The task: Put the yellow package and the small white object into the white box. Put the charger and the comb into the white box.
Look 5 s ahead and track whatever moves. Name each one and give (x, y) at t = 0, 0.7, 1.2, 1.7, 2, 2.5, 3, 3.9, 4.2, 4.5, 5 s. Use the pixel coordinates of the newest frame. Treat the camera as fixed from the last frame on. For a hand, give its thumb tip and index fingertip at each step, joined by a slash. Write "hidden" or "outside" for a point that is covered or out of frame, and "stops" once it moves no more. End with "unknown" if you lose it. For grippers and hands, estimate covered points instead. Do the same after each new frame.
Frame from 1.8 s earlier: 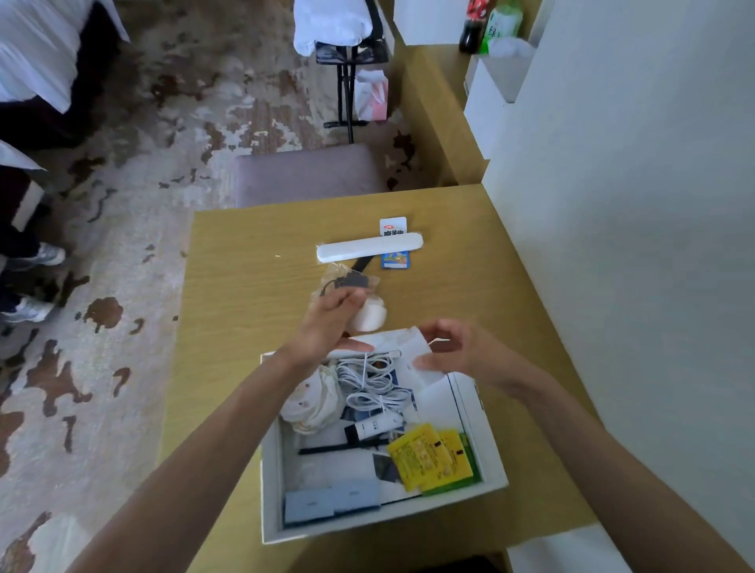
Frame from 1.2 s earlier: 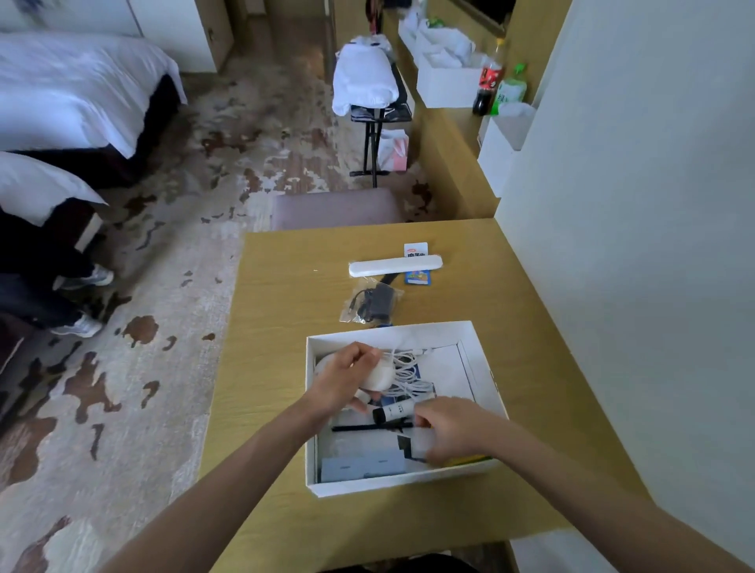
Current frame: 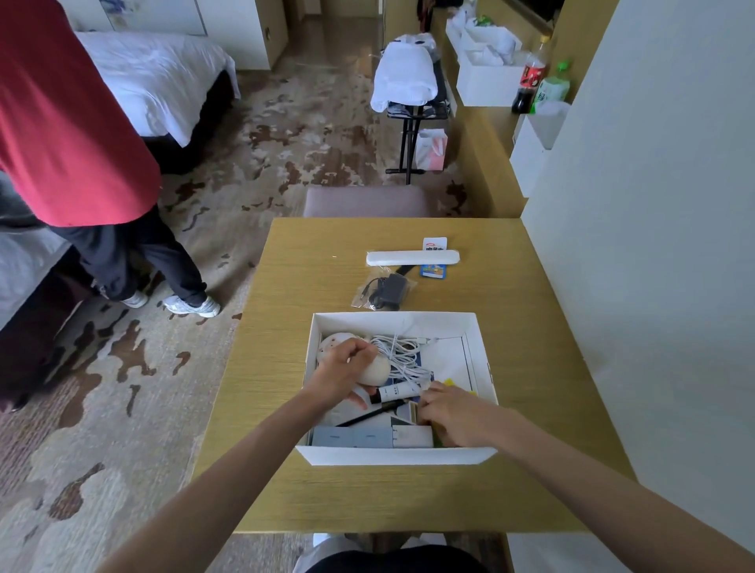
small white rounded case: (373, 369) (377, 373) (362, 387) (349, 400) stops
yellow packets: (449, 385) (456, 433) stops
black charger in plastic bag: (385, 292) (385, 292) (385, 292) (385, 292) (385, 292) (379, 294) (437, 267) (432, 359) (437, 364) (430, 356) (440, 351)
bunch of keys with blue fob: hidden hidden hidden hidden (385, 316) (385, 316) (386, 321) (343, 304) (351, 324) (360, 365) (374, 415)
left hand: (375, 348)/(377, 355) (382, 353)/(379, 354) (359, 386)/(352, 379) (349, 348)/(353, 340) (347, 298)/(352, 296) (355, 296)/(357, 297) (385, 317)/(377, 313) (334, 281)/(339, 293) (352, 293)/(352, 305) (368, 334)/(362, 345) (385, 368)/(386, 372)
right hand: (443, 422)/(423, 421) (399, 379)/(402, 359) (363, 395)/(360, 381) (414, 346)/(410, 343) (415, 292)/(411, 291) (376, 307)/(386, 270) (418, 261)/(438, 251) (440, 378)/(428, 331) (447, 372)/(423, 336) (414, 356)/(401, 332) (433, 366)/(418, 369)

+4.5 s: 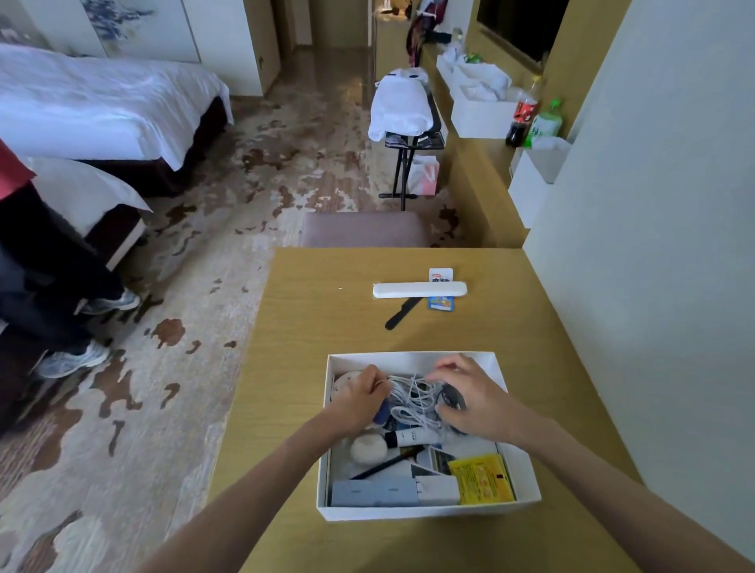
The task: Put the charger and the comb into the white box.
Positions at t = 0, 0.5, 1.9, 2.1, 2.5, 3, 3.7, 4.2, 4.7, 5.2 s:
bunch of keys with blue fob: (380, 412) (394, 465) (394, 465) (394, 465) (394, 465) (394, 465) (394, 465) (394, 465) hidden hidden
black comb: (405, 310) (405, 310) (405, 310) (408, 303) (408, 310) (411, 315) (380, 299) (368, 341) (394, 374) (387, 418)
long white case: (420, 289) (420, 289) (420, 289) (420, 289) (413, 289) (424, 279) (442, 296) (421, 476) (396, 482) (399, 485)
left hand: (388, 379)/(382, 390) (406, 414)/(406, 417) (383, 316)/(394, 326) (387, 306)/(395, 313) (400, 321)/(396, 310) (398, 325)/(393, 322) (368, 319)/(375, 312) (333, 373)/(350, 371) (356, 392)/(366, 393) (342, 417)/(346, 417)
right hand: (438, 402)/(422, 376) (456, 411)/(439, 414) (451, 314)/(446, 315) (455, 310)/(450, 313) (433, 293)/(431, 272) (440, 297)/(441, 296) (454, 329)/(448, 315) (472, 468)/(441, 449) (426, 482)/(441, 493) (425, 500)/(409, 458)

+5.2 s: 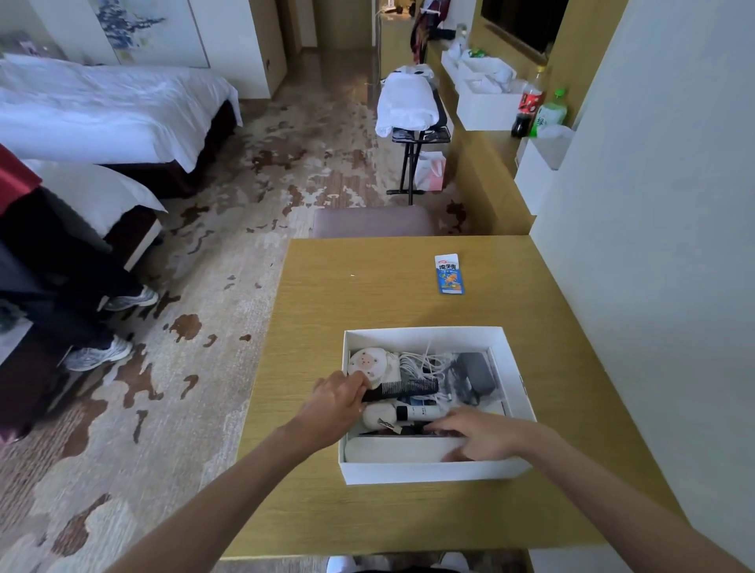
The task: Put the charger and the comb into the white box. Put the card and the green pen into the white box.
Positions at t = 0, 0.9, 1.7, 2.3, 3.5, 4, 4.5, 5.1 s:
black comb: (401, 388) (420, 406) (415, 429) stops
long white case: (413, 449) (434, 441) (425, 451) stops
blue and white snack packet: (448, 273) (448, 273) (448, 273) (448, 273) (455, 288) (461, 291) (475, 300) (467, 430)
small white tube with red cap: (409, 354) (409, 354) (409, 354) (409, 354) (409, 354) (406, 330) (418, 305) (387, 377)
left hand: (359, 384)/(363, 385) (371, 401)/(394, 389) (389, 425)/(395, 427) (398, 355)/(406, 359) (413, 348)/(410, 339) (409, 327)/(406, 325) (416, 310)/(423, 308) (386, 381)/(392, 384)
right hand: (438, 460)/(422, 425) (458, 439)/(437, 376) (445, 448)/(426, 414) (484, 355)/(474, 350) (446, 288)/(463, 299) (462, 283)/(460, 284) (475, 286)/(467, 281) (464, 424)/(421, 405)

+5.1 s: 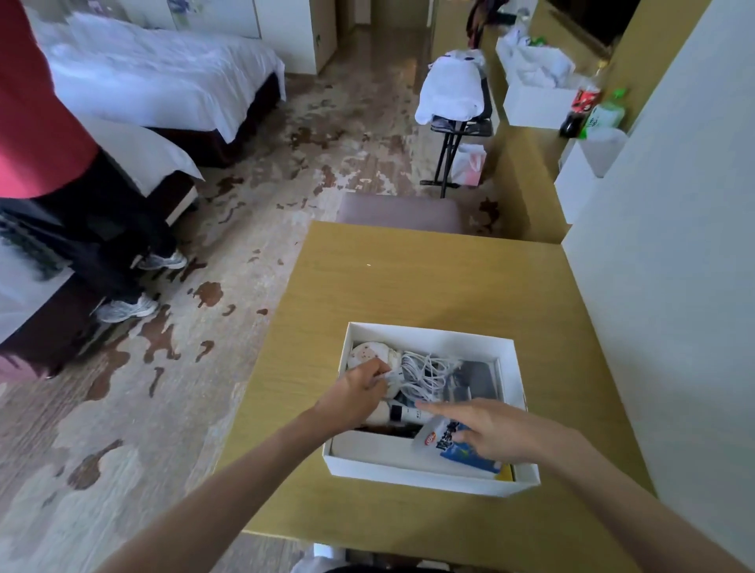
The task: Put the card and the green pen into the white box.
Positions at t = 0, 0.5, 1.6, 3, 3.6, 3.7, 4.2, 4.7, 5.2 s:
blue and white snack packet: (458, 443) (447, 395) (440, 422) (425, 423) stops
small white tube with red cap: (383, 376) (394, 363) (392, 357) hidden hidden hidden hidden hidden hidden
small white tube with red cap: (470, 358) (470, 358) (470, 358) (470, 358) (470, 358) (470, 358) (467, 338) (497, 299) (464, 366)
green pen: (418, 350) (418, 350) (418, 350) (418, 350) (418, 350) (418, 350) (419, 355) (437, 300) (412, 322)
left hand: (382, 380)/(387, 383) (393, 364)/(399, 367) (392, 361)/(399, 359) (407, 307)/(413, 305) (400, 320)/(401, 319) (401, 325)/(403, 323) (413, 353)/(404, 347) (429, 307)/(419, 310) (394, 335)/(395, 339)
right hand: (455, 436)/(412, 410) (475, 392)/(428, 368) (442, 402)/(414, 396) (479, 324)/(470, 315) (445, 352)/(440, 342) (450, 360)/(444, 349) (475, 338)/(468, 341) (492, 302)/(492, 301) (464, 371)/(455, 369)

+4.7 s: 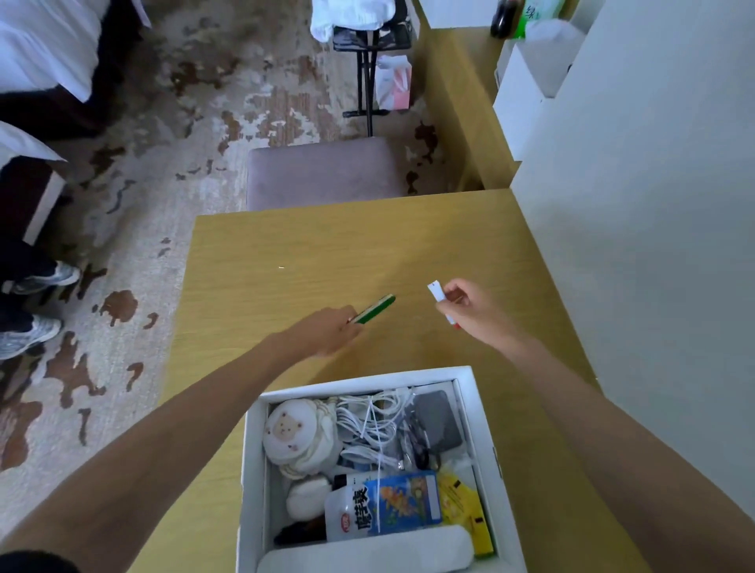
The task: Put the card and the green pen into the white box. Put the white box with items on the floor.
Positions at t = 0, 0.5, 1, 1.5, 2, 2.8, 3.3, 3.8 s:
white cardboard box: (375, 479) (375, 479) (375, 479) (375, 479) (375, 479) (375, 479) (374, 473) (346, 484)
small white tube with red cap: (444, 302) (416, 456) (363, 541) hidden hidden hidden hidden hidden
green pen: (370, 312) (328, 394) (281, 470) (288, 479) (337, 497) (339, 546) hidden hidden
left hand: (361, 324)/(352, 326) (306, 423)/(310, 423) (256, 498)/(261, 503) (256, 501)/(262, 492) (303, 522)/(301, 498) (257, 482)/(251, 432) (264, 503)/(260, 480) (215, 554)/(210, 520)
right hand: (439, 306)/(438, 305) (412, 447)/(400, 445) (371, 524)/(360, 526) (366, 474)/(343, 461) (379, 516)/(374, 498) (448, 449)/(443, 438) (485, 472)/(489, 490) (458, 465)/(463, 488)

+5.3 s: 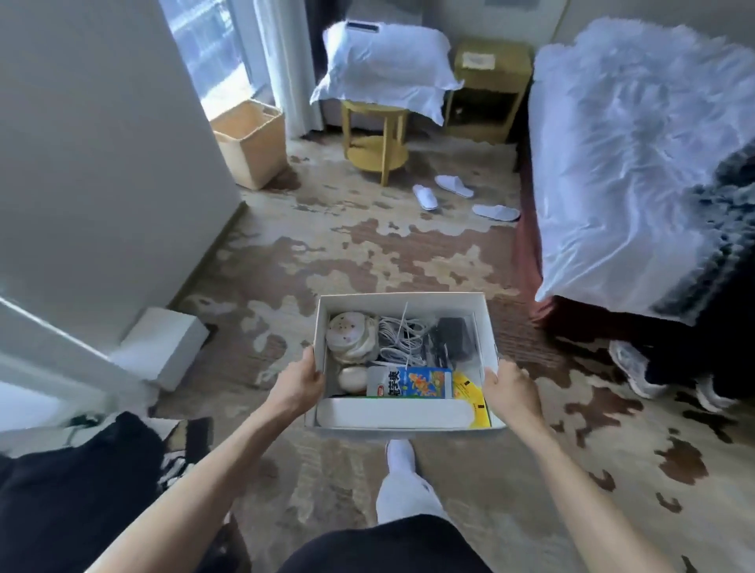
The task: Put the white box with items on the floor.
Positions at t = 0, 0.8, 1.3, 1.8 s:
white cardboard box: (402, 364) (190, 265) (120, 237) (118, 262)
left hand: (316, 372)/(315, 353) (132, 319)/(126, 317) (75, 285)/(68, 286) (85, 305)/(81, 307)
right hand: (491, 372)/(497, 382) (254, 234)/(257, 237) (174, 210)/(178, 214) (162, 234)/(172, 239)

